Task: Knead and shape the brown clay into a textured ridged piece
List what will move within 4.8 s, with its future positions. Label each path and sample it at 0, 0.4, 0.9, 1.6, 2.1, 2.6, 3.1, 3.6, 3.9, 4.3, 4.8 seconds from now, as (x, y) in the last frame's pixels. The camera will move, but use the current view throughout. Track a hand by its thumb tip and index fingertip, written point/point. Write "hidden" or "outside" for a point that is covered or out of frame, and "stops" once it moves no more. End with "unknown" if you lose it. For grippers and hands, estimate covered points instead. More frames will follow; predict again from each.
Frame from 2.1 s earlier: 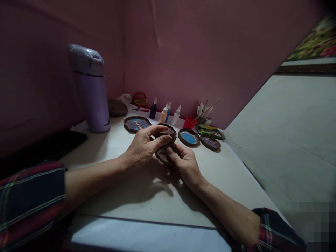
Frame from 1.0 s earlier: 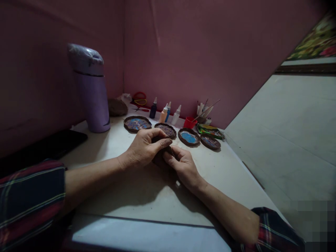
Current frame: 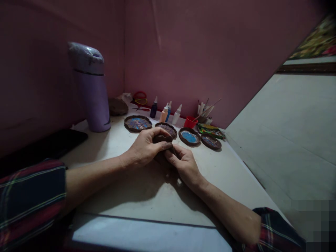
left hand: (173, 143)/(171, 140) (175, 147)/(171, 146) (173, 145)/(171, 146) (174, 144)/(167, 148) (174, 142)/(168, 144) (175, 144)/(167, 146) (175, 143)/(172, 141) (171, 141)/(168, 145) (172, 140)/(170, 143) (171, 134)/(172, 137) (171, 133)/(172, 139)
right hand: (166, 150)/(163, 154) (165, 151)/(163, 154) (165, 152)/(162, 153) (167, 152)/(162, 153) (167, 150)/(162, 147) stops

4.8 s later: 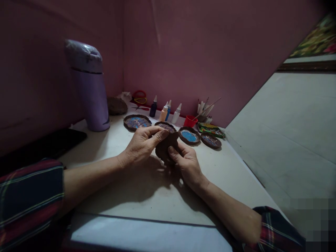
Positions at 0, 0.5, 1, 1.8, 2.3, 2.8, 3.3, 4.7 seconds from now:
flattened brown clay piece: (166, 148) (165, 150) (165, 151) (163, 152) stops
left hand: (171, 132)/(172, 138) (174, 141)/(174, 144) (174, 141)/(173, 143) (176, 142)/(173, 143) (176, 145)/(171, 147) (177, 147)/(175, 141) (177, 149)/(173, 148) (175, 138)/(175, 137)
right hand: (169, 148)/(164, 146) (168, 149)/(163, 146) (168, 149)/(163, 147) (166, 150)/(161, 147) (164, 153)/(160, 152) (165, 150)/(162, 152) (164, 153)/(160, 151) (164, 152)/(163, 155)

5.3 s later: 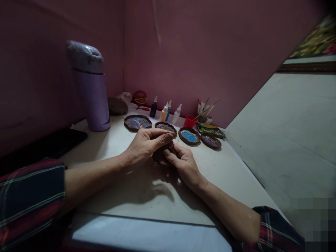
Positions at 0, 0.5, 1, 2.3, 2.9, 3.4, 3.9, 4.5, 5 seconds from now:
flattened brown clay piece: (162, 152) (161, 148) (162, 151) (163, 149) (165, 152) (165, 147) (166, 147) (166, 149) (165, 150)
left hand: (173, 135)/(175, 138) (163, 120)/(172, 137) (174, 138)/(172, 136) (169, 131)/(169, 140) (173, 140)/(173, 142) (168, 126)/(171, 132) (169, 132)/(167, 138) (168, 138)/(172, 135) (170, 133)/(169, 140)
right hand: (164, 151)/(161, 151) (165, 152)/(164, 155) (166, 150)/(165, 154) (168, 150)/(166, 154) (168, 148)/(166, 152) (170, 146)/(166, 148) (172, 145)/(166, 146) (170, 146)/(167, 150) (169, 148)/(164, 150)

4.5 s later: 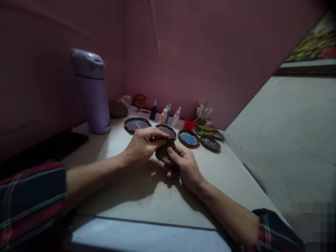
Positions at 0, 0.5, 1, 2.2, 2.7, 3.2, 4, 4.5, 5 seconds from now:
left hand: (167, 141)/(171, 138) (168, 136)/(168, 142) (172, 144)/(172, 144) (172, 140)/(170, 143) (174, 144)/(172, 144) (170, 144)/(173, 143) (170, 144)/(168, 149) (172, 148)/(171, 148) (170, 149)/(172, 149)
right hand: (169, 148)/(166, 153) (167, 150)/(163, 153) (168, 150)/(164, 154) (172, 147)/(166, 148) (168, 149)/(164, 151) (170, 146)/(165, 152) (167, 151)/(165, 156) (169, 155)/(162, 155) (168, 151)/(163, 152)

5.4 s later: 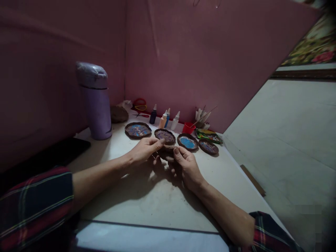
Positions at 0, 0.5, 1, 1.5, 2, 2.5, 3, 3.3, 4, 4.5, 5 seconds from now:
flattened brown clay piece: (166, 151) (166, 154) (169, 150) (170, 149) (169, 149) (171, 151) (170, 152) (170, 151) (171, 150) (173, 148) (171, 152)
left hand: (168, 139)/(168, 149) (173, 150)/(171, 152) (173, 148)/(170, 146) (173, 149)/(170, 146) (171, 150)/(170, 145) (172, 154)/(173, 147) (167, 160)/(172, 154) (167, 158)/(175, 150) (166, 159)/(174, 153) (170, 155)/(174, 145) (173, 153)/(173, 150)
right hand: (174, 149)/(167, 150) (173, 148)/(170, 154) (172, 148)/(170, 148) (173, 148)/(175, 148) (176, 146)/(176, 148) (172, 152)/(174, 146) (171, 154)/(174, 148) (172, 152)/(174, 145) (170, 152)/(176, 145) (176, 146)/(179, 146) (170, 158)/(171, 146)

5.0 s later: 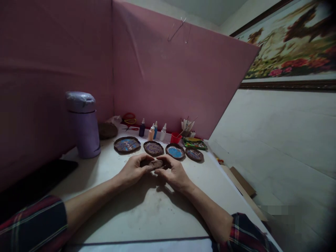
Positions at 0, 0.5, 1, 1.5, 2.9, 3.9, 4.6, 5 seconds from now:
flattened brown clay piece: (156, 165) (155, 170) stops
left hand: (158, 166)/(158, 162) (155, 174)/(157, 169) (155, 171)/(155, 170) (153, 175)/(154, 174) (153, 171)/(150, 172) (154, 173)/(154, 170) stops
right hand: (156, 171)/(156, 159) (157, 176)/(154, 168) (157, 174)/(159, 169) (156, 177)/(156, 173) (155, 177)/(154, 171) stops

